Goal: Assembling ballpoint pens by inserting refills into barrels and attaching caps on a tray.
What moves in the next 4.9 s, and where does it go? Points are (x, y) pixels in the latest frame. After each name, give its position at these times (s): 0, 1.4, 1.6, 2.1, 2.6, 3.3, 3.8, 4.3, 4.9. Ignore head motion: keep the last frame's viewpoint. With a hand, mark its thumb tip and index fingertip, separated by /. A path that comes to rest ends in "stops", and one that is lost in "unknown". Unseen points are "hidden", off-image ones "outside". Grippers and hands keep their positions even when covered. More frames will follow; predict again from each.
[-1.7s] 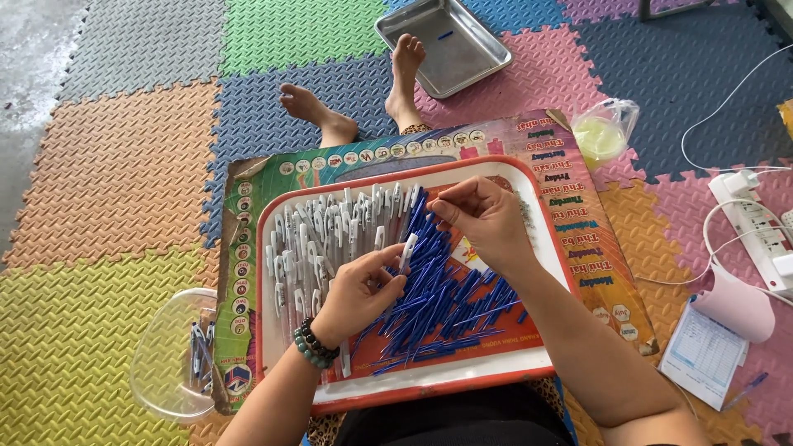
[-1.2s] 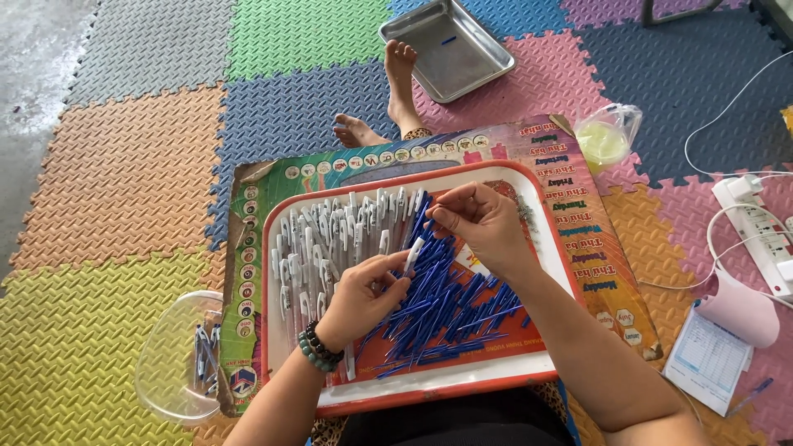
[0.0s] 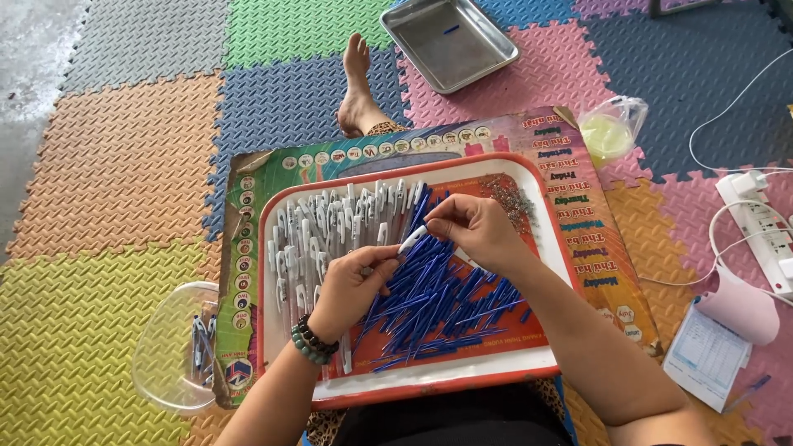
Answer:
clear pen barrel with white clip: hidden hidden hidden hidden (405, 231) (410, 242) (384, 240) (393, 245) (412, 253)
blue ink refill: hidden hidden hidden hidden hidden hidden hidden (459, 191) (444, 206)
left hand: (394, 262)/(399, 248) (170, 315)/(151, 307) (226, 274)/(213, 259) (366, 265)/(351, 264) (403, 250)/(400, 231) (402, 261)/(405, 243) (378, 245)/(390, 226) (388, 249)/(401, 231) (404, 266)/(417, 249)
right hand: (426, 223)/(425, 220) (515, 234)/(517, 233) (519, 257)/(530, 248) (508, 226)/(514, 221) (436, 199)/(433, 194) (436, 216)/(428, 215) (424, 241)/(426, 232) (494, 150)/(495, 154) (469, 169)/(466, 166)

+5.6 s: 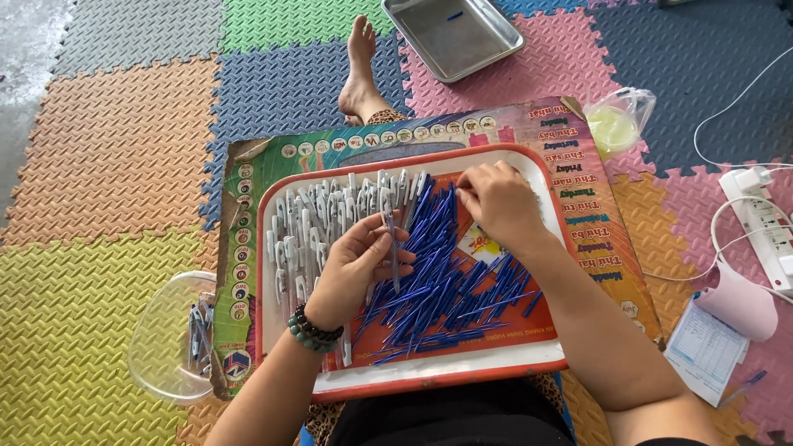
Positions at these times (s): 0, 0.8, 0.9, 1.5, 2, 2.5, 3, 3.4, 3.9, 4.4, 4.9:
clear pen barrel with white clip: (392, 242) (414, 246) (414, 246) (414, 239) (414, 243) (413, 245) (166, 287) hidden hidden hidden hidden
clear pen barrel with white clip: hidden hidden hidden hidden hidden hidden (378, 244) (378, 244) (379, 241) (422, 249) (423, 248)
short blue pen cap: hidden (445, 190) (443, 194) (435, 206) (430, 215) (430, 213) (163, 260) hidden hidden hidden hidden
left hand: (386, 237)/(394, 213) (408, 259)/(417, 238) (409, 258)/(417, 236) (402, 254)/(410, 233) (409, 260)/(416, 241) (409, 261)/(414, 242) (182, 309)/(174, 299) (246, 261)/(242, 246) (370, 262)/(365, 248) (421, 266)/(425, 242) (421, 268)/(425, 242)
right hand: (461, 191)/(462, 187) (452, 185)/(449, 169) (447, 188)/(445, 175) (442, 198)/(437, 190) (431, 207)/(428, 208) (436, 209)/(424, 205) (495, 186)/(495, 184) (501, 221)/(505, 216) (489, 206)/(484, 200) (452, 186)/(456, 173) (440, 209)/(440, 199)

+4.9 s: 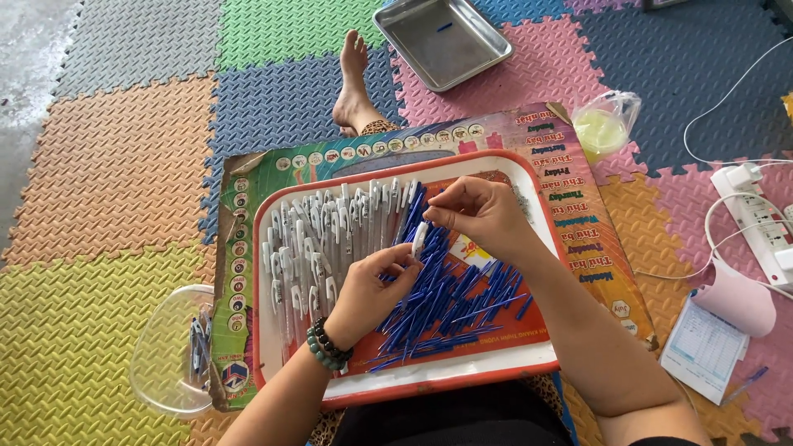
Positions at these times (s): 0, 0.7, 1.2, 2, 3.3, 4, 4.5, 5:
clear pen barrel with white clip: (415, 251) (393, 244) (402, 249) (408, 252) (405, 252) (408, 247) stops
short blue pen cap: hidden hidden hidden hidden (437, 191) (433, 201) (434, 204) (426, 214)
left hand: (413, 271)/(417, 246) (394, 259)/(395, 234) (402, 270)/(405, 245) (407, 271)/(410, 246) (405, 268)/(408, 242) (405, 265)/(410, 243) (403, 265)/(408, 246) (399, 262)/(405, 247)
right hand: (429, 213)/(429, 204) (446, 202)/(444, 199) (470, 163)/(470, 161) (451, 206)/(451, 204) (432, 197)/(430, 176) (441, 193)/(433, 178) (445, 194)/(442, 183) (428, 208)/(423, 208)

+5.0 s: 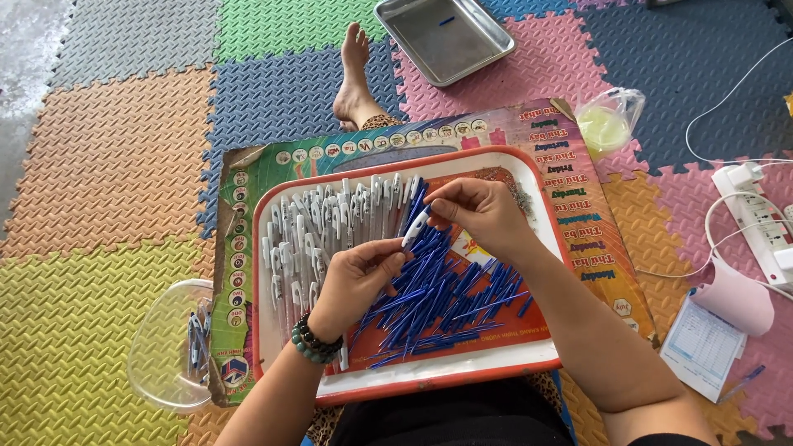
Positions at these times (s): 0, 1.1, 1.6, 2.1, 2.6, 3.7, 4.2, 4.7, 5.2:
clear pen barrel with white clip: (410, 239) (169, 270) hidden hidden hidden hidden hidden hidden hidden
blue ink refill: hidden hidden hidden hidden hidden hidden hidden (445, 198) (431, 216)
short blue pen cap: (429, 209) (170, 240) hidden hidden hidden hidden hidden hidden hidden
left hand: (401, 257)/(407, 243) (176, 295)/(173, 286) (280, 259)/(273, 243) (322, 259)/(312, 259) (402, 246)/(406, 230) (397, 250)/(402, 225) (388, 248)/(389, 217) (402, 257)/(409, 233) (406, 262)/(414, 237)
right hand: (431, 204)/(426, 203) (466, 190)/(467, 188) (482, 204)/(477, 201) (466, 197)/(465, 189) (430, 203)/(429, 188) (414, 220)/(406, 215) (432, 209)/(436, 201) (473, 158)/(471, 153) (444, 184)/(442, 176)

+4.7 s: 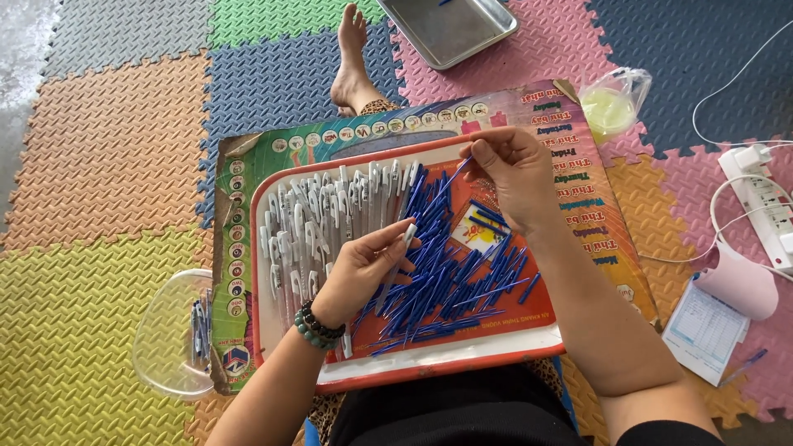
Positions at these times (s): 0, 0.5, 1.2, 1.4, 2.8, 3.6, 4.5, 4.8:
blue ink refill: (445, 185) (431, 203) hidden hidden hidden hidden hidden hidden
short blue pen cap: hidden hidden hidden (443, 203) (416, 222) hidden hidden hidden
left hand: (402, 245)/(409, 221) (406, 250)/(414, 224) (400, 246)/(406, 214) (402, 247)/(406, 215) (403, 248)/(411, 227) (311, 234)/(307, 210) (336, 238)/(315, 225) (336, 246)/(318, 229)
right hand: (474, 143)/(472, 137) (444, 170)/(442, 162) (464, 220)/(465, 218) (446, 197)/(440, 185) (415, 216)/(412, 213) (454, 166)/(456, 160) (487, 190)/(491, 192) (473, 189)/(469, 184)

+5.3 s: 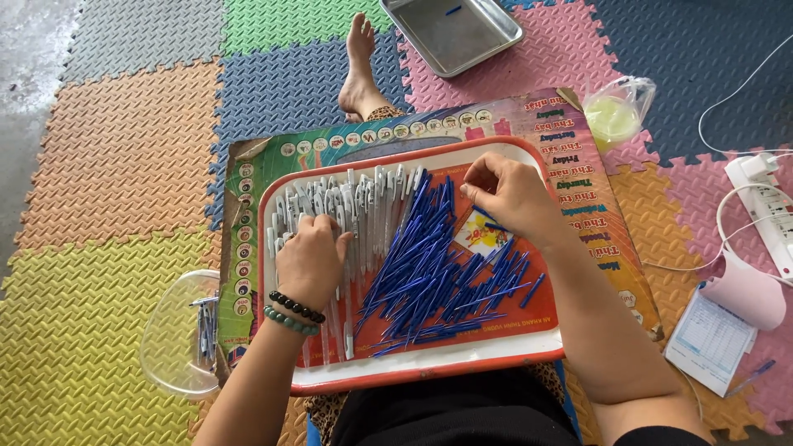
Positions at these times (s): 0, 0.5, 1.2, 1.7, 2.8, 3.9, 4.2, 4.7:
clear pen barrel with white clip: hidden (359, 242) (414, 257) (411, 253) (405, 261) (406, 261) (412, 269) (412, 269)
left hand: (350, 238)/(334, 233) (357, 223)/(353, 227) (413, 246)/(414, 240) (409, 244)/(409, 239) (404, 247)/(411, 226) (402, 247)/(409, 213) (413, 254)/(421, 229) (412, 255)/(422, 234)
right hand: (463, 192)/(464, 182) (451, 187)/(452, 179) (432, 207)/(431, 200) (426, 214)/(419, 211) (473, 153)/(469, 148) (460, 202)/(459, 201) (442, 189)/(436, 173) (432, 199)/(427, 182)

